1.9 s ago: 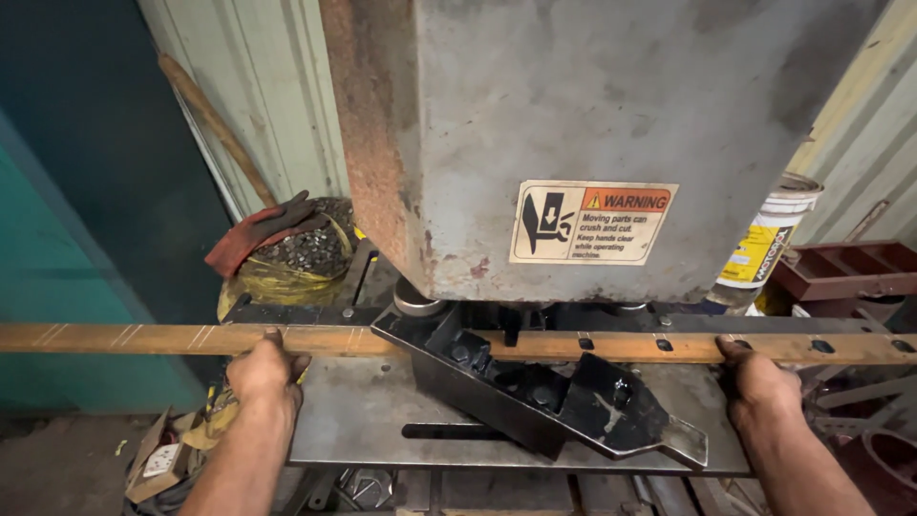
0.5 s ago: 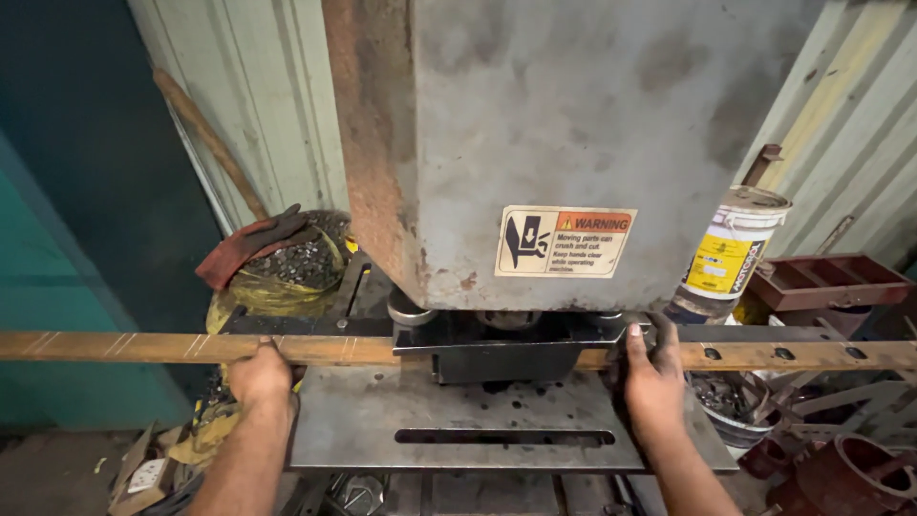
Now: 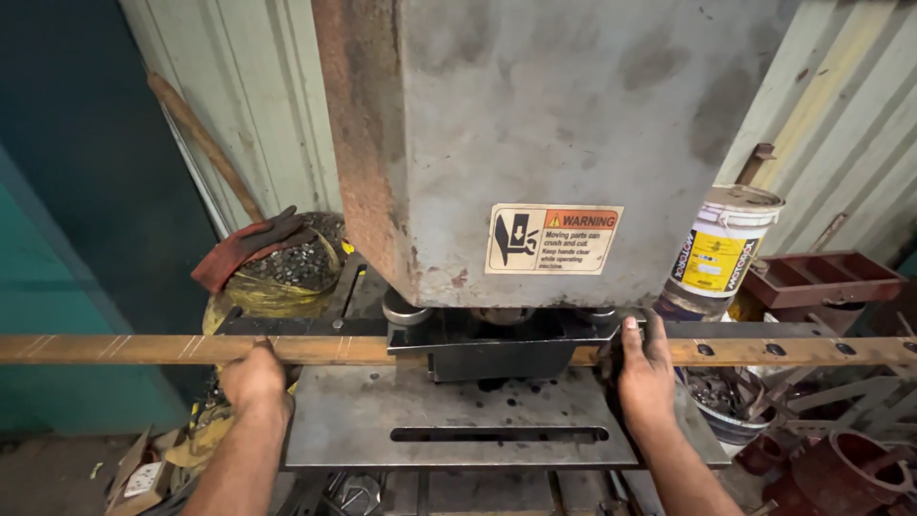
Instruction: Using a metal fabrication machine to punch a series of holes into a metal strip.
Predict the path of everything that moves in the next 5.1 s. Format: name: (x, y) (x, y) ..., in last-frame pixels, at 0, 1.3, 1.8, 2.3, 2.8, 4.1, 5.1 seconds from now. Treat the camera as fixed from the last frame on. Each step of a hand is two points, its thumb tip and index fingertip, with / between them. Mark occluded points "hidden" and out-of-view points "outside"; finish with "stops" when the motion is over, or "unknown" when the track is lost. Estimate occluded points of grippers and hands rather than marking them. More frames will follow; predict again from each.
long rusty metal strip: (368, 350) (351, 349) (351, 354) (347, 353) (345, 352) (362, 354) (361, 351)
black hinged punch guard: (507, 348) (504, 397) (504, 397) (504, 397) (504, 397) (502, 353) (501, 352)
left hand: (261, 337)/(254, 341) (238, 351)/(247, 355) (272, 344)/(272, 341) stops
right hand: (630, 322)/(635, 308) (712, 357)/(716, 351) (698, 348)/(717, 342) (700, 346)/(717, 342) (699, 344)/(716, 339) (624, 327)/(632, 319) (627, 317)/(645, 306)

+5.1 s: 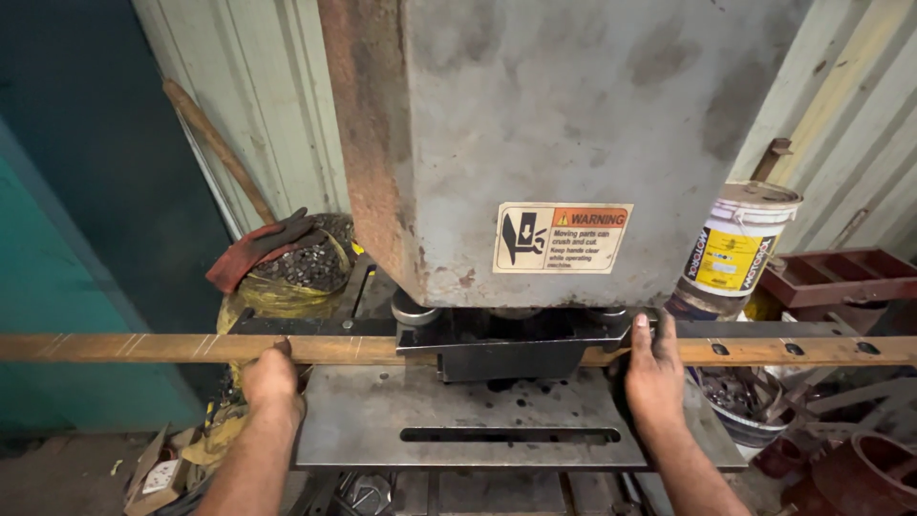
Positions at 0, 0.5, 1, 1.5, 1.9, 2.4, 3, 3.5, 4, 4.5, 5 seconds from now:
black hinged punch guard: (513, 351) (513, 394) (516, 394) (516, 394) (516, 394) (516, 394) (516, 394) (516, 394) (515, 362) (518, 345) (517, 344)
left hand: (285, 338)/(284, 338) (285, 338)/(287, 342) (272, 344)/(271, 361) (291, 345)/(288, 341) (306, 343)/(302, 343) (307, 340)/(304, 344) (308, 339)/(306, 339) (307, 339)/(309, 346) (307, 340)/(301, 340) (307, 339)/(302, 341) (306, 338)/(297, 333)
right hand: (642, 315)/(660, 304) (666, 438)/(671, 416) (700, 355)/(709, 359) (719, 341)/(723, 336) (721, 337)/(725, 334) (720, 339)/(728, 336) (720, 336)/(723, 333) (719, 416)/(741, 390) (659, 365)/(668, 347) (638, 321)/(649, 307) (640, 320)/(649, 301)

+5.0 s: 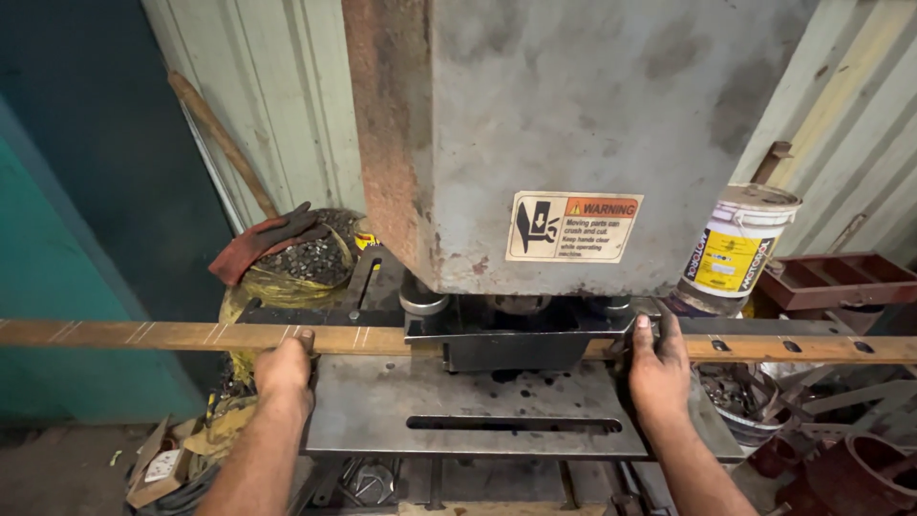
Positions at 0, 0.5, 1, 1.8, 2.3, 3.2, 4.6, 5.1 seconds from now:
black hinged punch guard: (519, 343) (513, 364) (518, 396) (518, 396) (518, 396) (518, 396) (518, 382) (519, 348)
left hand: (309, 333)/(299, 328) (306, 336)/(300, 336) (276, 339)/(274, 339) (297, 338)/(296, 337) (302, 340)/(299, 341) stops
right hand: (641, 319)/(651, 301) (683, 358)/(677, 348) (697, 349)/(687, 367) (732, 347)/(741, 344) (738, 351)/(747, 346) (745, 349)/(753, 348) (680, 416)/(682, 395) (656, 318)/(647, 312)

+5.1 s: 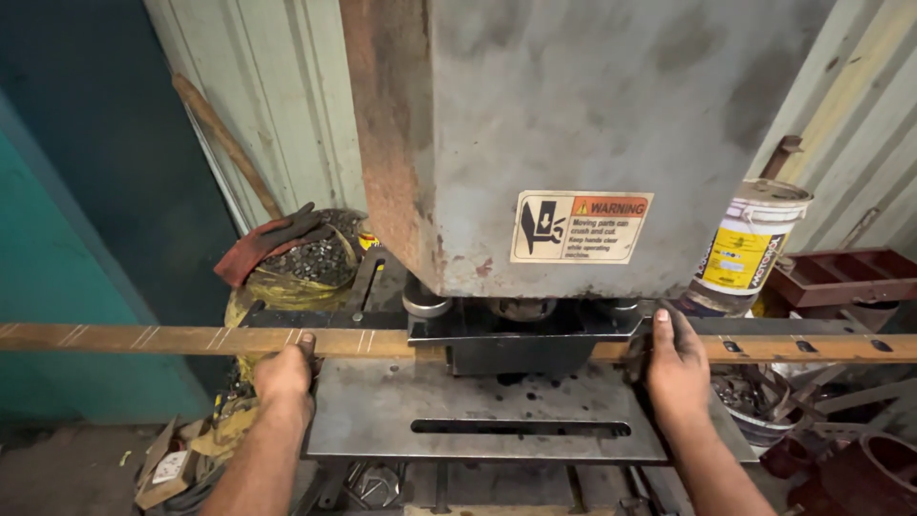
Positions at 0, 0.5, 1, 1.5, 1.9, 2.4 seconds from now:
black hinged punch guard: (524, 347) (521, 345) (519, 351) (521, 396) stops
left hand: (311, 337)/(306, 340) (307, 333)/(299, 333) (309, 334)/(300, 335) (285, 343)/(282, 341) (283, 346)/(287, 345) (273, 343)/(283, 349)
right hand: (663, 316)/(653, 310) (659, 314)/(657, 304) (667, 345)/(664, 330) (709, 351)/(719, 374) (717, 346)/(733, 335) (724, 342)/(736, 343)

